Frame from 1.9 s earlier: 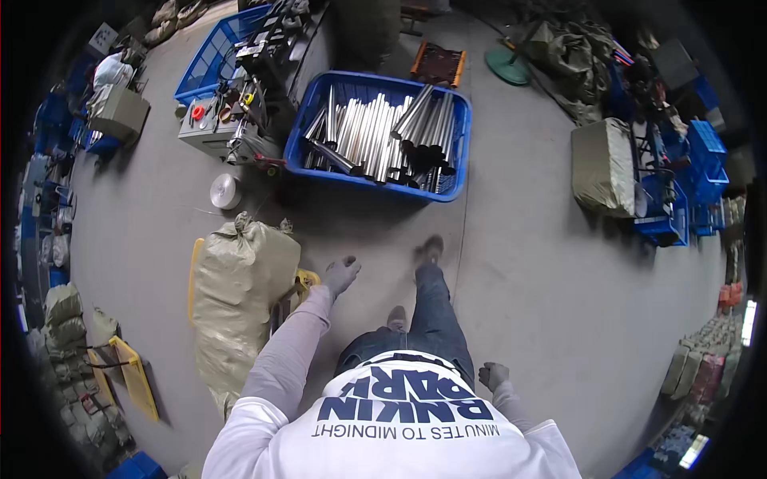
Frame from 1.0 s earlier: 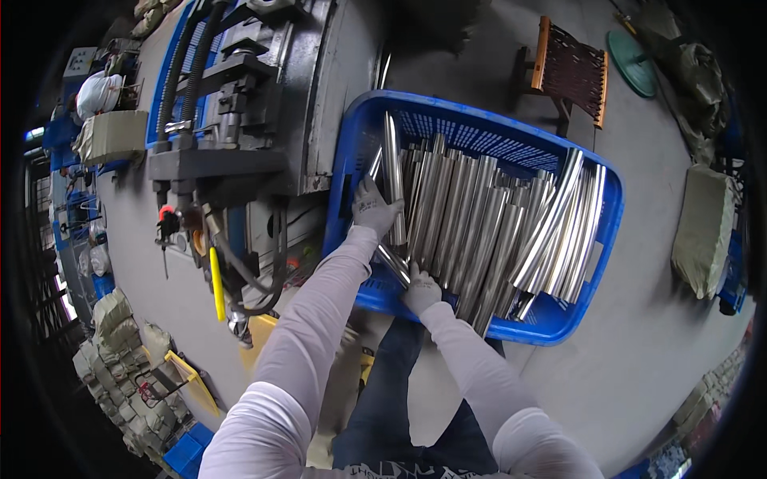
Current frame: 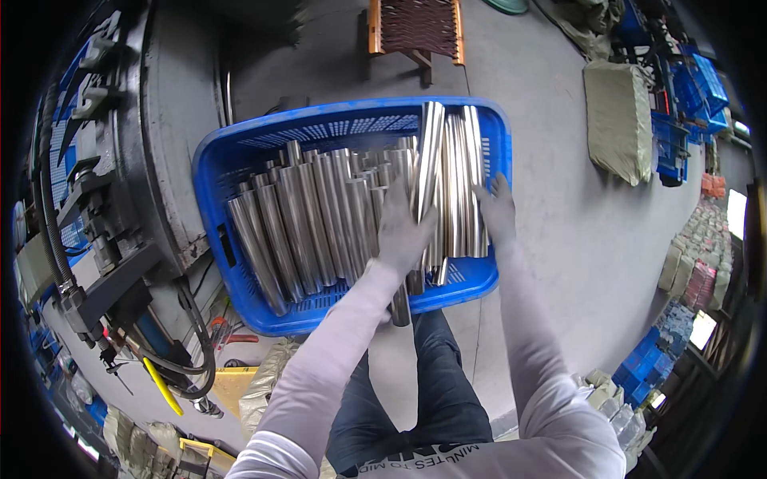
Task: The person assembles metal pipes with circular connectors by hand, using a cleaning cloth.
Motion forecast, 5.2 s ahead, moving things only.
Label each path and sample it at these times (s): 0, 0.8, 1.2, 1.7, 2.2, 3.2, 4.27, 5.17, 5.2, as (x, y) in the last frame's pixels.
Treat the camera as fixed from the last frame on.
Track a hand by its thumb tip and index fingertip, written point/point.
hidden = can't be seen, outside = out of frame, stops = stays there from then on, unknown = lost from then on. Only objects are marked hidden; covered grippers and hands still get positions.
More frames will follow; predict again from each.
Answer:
bundle of steel pipes: (434, 168) (447, 193) (429, 235) (282, 246) (283, 250) hidden hidden hidden hidden
pair of steel pipes: hidden hidden (387, 262) (387, 262) (373, 252) hidden hidden hidden hidden
small bunch of steel pipes: hidden hidden hidden hidden (458, 187) (472, 183) (500, 278) (351, 214) (343, 211)
left hand: (432, 212)/(399, 177) (453, 212)/(437, 194) (429, 281)/(409, 245) (289, 271)/(266, 259) (387, 287)/(359, 270) (473, 213)/(439, 181) (448, 249)/(430, 222) (352, 252)/(301, 242) (347, 252)/(295, 242)
right hand: (476, 185)/(499, 173) (472, 200)/(460, 183) (446, 267)/(434, 238) (294, 258)/(309, 231) (396, 281)/(404, 257) (473, 174)/(487, 161) (505, 345)/(511, 312) (370, 282)/(376, 246) (360, 283)/(365, 248)

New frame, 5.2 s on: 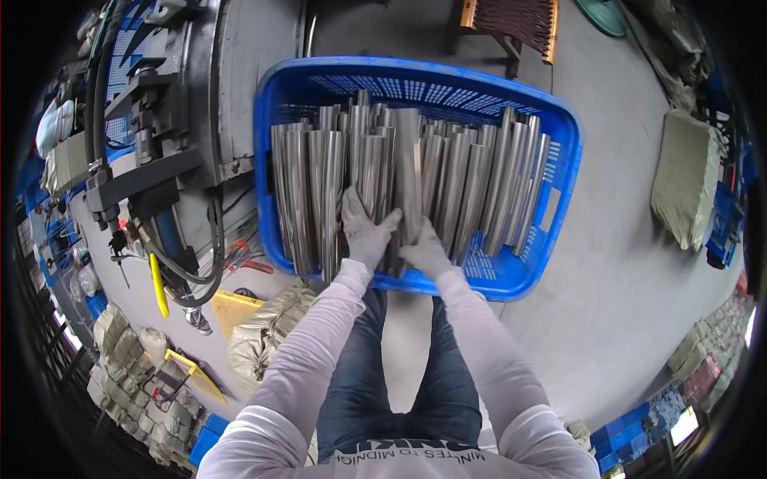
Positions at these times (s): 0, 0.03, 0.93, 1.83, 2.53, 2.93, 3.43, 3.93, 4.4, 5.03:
left hand: (398, 211)/(351, 185) (394, 209)/(345, 183) (495, 221)/(479, 187) (440, 237)/(430, 212) (385, 321)/(377, 312) (446, 372)/(437, 366) (562, 287)/(545, 283) (585, 118)/(564, 117) (572, 112)/(572, 118) (670, 49)/(666, 56)
right hand: (407, 247)/(425, 214) (397, 245)/(414, 212) (524, 179)/(553, 179) (454, 235)/(460, 209) (483, 262)/(479, 252) (642, 266)/(640, 268) (694, 177)/(688, 172) (694, 64)/(687, 61) unknown

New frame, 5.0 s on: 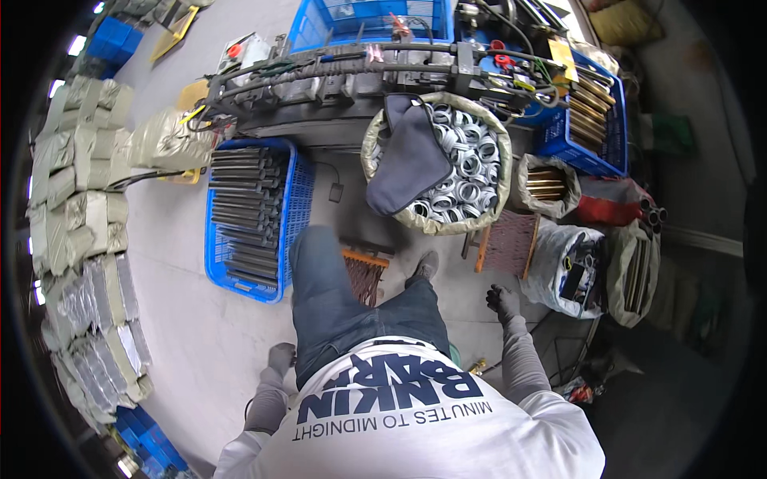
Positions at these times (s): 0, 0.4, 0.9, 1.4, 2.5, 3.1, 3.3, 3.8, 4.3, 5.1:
gray and yellow-green cleaning cloth: (405, 162) (405, 162) (405, 162) (405, 162) (405, 162) (375, 129) (315, 139) (278, 144) (276, 182) (323, 211)
left hand: (294, 348)/(296, 347) (290, 323)/(291, 326) (298, 225)/(293, 224) (292, 264)/(290, 261) (357, 193)/(360, 183) (334, 184)/(318, 137) (287, 150)/(281, 125) (242, 158)/(241, 150) (242, 183)/(236, 175) (293, 184)/(292, 173)
right hand: (496, 284)/(491, 284) (494, 266)/(490, 267) (415, 303)/(424, 312) (398, 344)/(392, 342) (380, 226)/(381, 218) (307, 140)/(311, 123) (259, 142)/(264, 125) (323, 129)/(329, 121) (321, 136)/(319, 129) (348, 210)/(362, 193)

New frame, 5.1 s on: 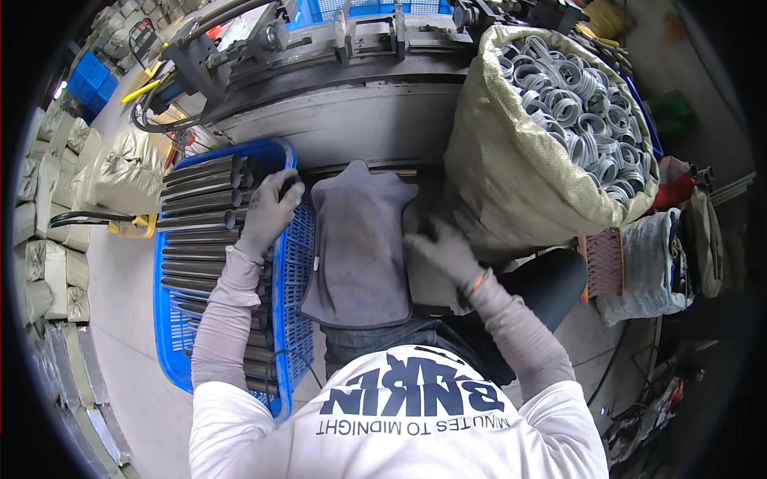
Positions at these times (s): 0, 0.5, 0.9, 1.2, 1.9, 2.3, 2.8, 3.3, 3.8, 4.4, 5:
left hand: (305, 189)/(301, 173) (318, 271)/(308, 254) (334, 222)/(319, 188) (361, 263)/(369, 234) (358, 198)/(361, 175) (342, 170)/(345, 156) (388, 151)/(390, 143) (415, 152)/(417, 143) (407, 158)/(408, 149) (421, 164)/(421, 155) (419, 165)/(419, 156)
right hand: (409, 240)/(426, 212) (423, 269)/(426, 245) (413, 269)/(424, 244) (404, 310)/(397, 286) (483, 251)/(488, 234) (417, 243)/(417, 229) (511, 214)/(500, 208) (545, 209)/(542, 210) (555, 208)/(562, 205) (557, 207)/(572, 204) (573, 212)/(577, 217)

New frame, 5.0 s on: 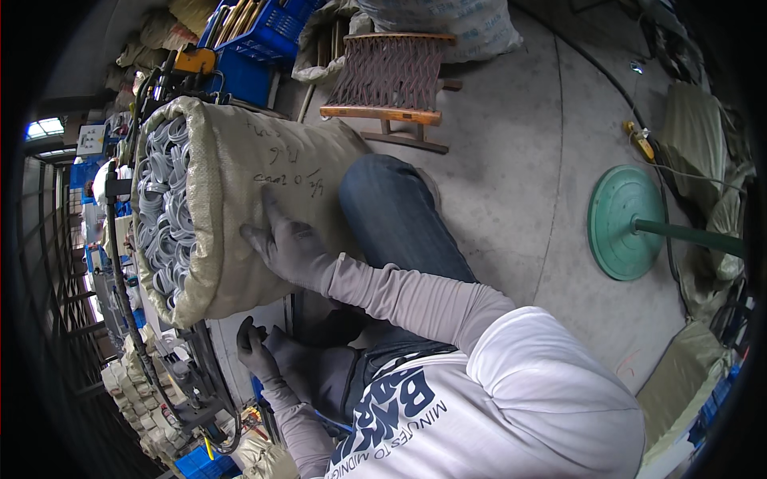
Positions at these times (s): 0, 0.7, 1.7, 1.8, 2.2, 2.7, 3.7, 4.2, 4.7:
left hand: (250, 328)/(248, 319) (251, 323)/(250, 314) (257, 320)/(255, 310) (257, 320)/(255, 310) (258, 320)/(256, 311) (260, 325)/(259, 316) (258, 328)/(257, 319) (250, 346)/(244, 333) (270, 368)/(261, 359)
right hand: (250, 229)/(278, 185) (241, 251)/(254, 199) (242, 249)/(254, 195) (241, 251)/(255, 197) (242, 251)/(256, 198) (245, 252)/(259, 199) (246, 249)/(261, 196) (260, 216)/(264, 185) (202, 149)/(180, 147)

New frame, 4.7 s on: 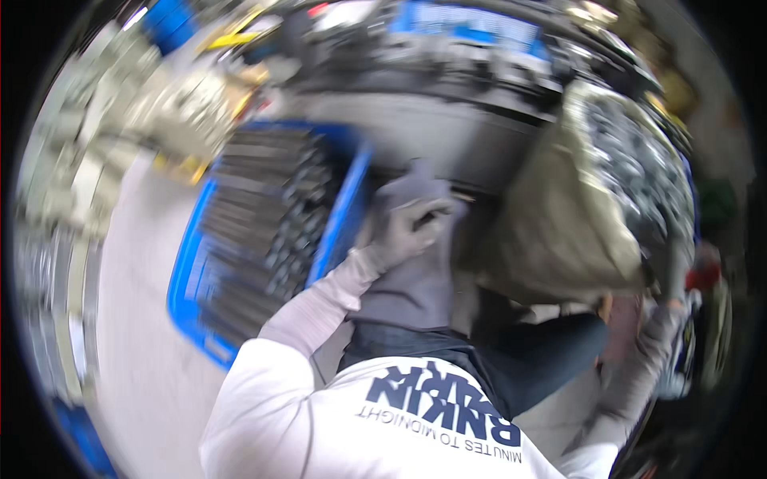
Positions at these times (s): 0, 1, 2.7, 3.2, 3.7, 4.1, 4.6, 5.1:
shiny steel pipe: hidden (257, 190) (415, 216) (423, 109) (459, 190) (472, 211) (457, 235) (459, 236)
light gray circular connector: hidden (525, 226) (510, 254) (398, 216) (385, 218) (374, 220) (363, 222) (361, 225)
light gray circular connector: hidden hidden hidden hidden (657, 180) (623, 233) (539, 248) (568, 266)
left hand: (440, 223)/(447, 208) (257, 208)/(255, 181) (427, 286)/(433, 246) (440, 162)/(432, 132) (448, 213)/(456, 171) (458, 228)/(472, 186) (450, 246)/(462, 220) (455, 248)/(464, 225)
right hand: (656, 233)/(662, 210) (547, 211)/(511, 200) (514, 235)/(503, 235) (612, 157)/(614, 136) (653, 174)/(652, 153) (613, 220)/(611, 193) (546, 239)/(538, 214) (509, 260)/(527, 229)

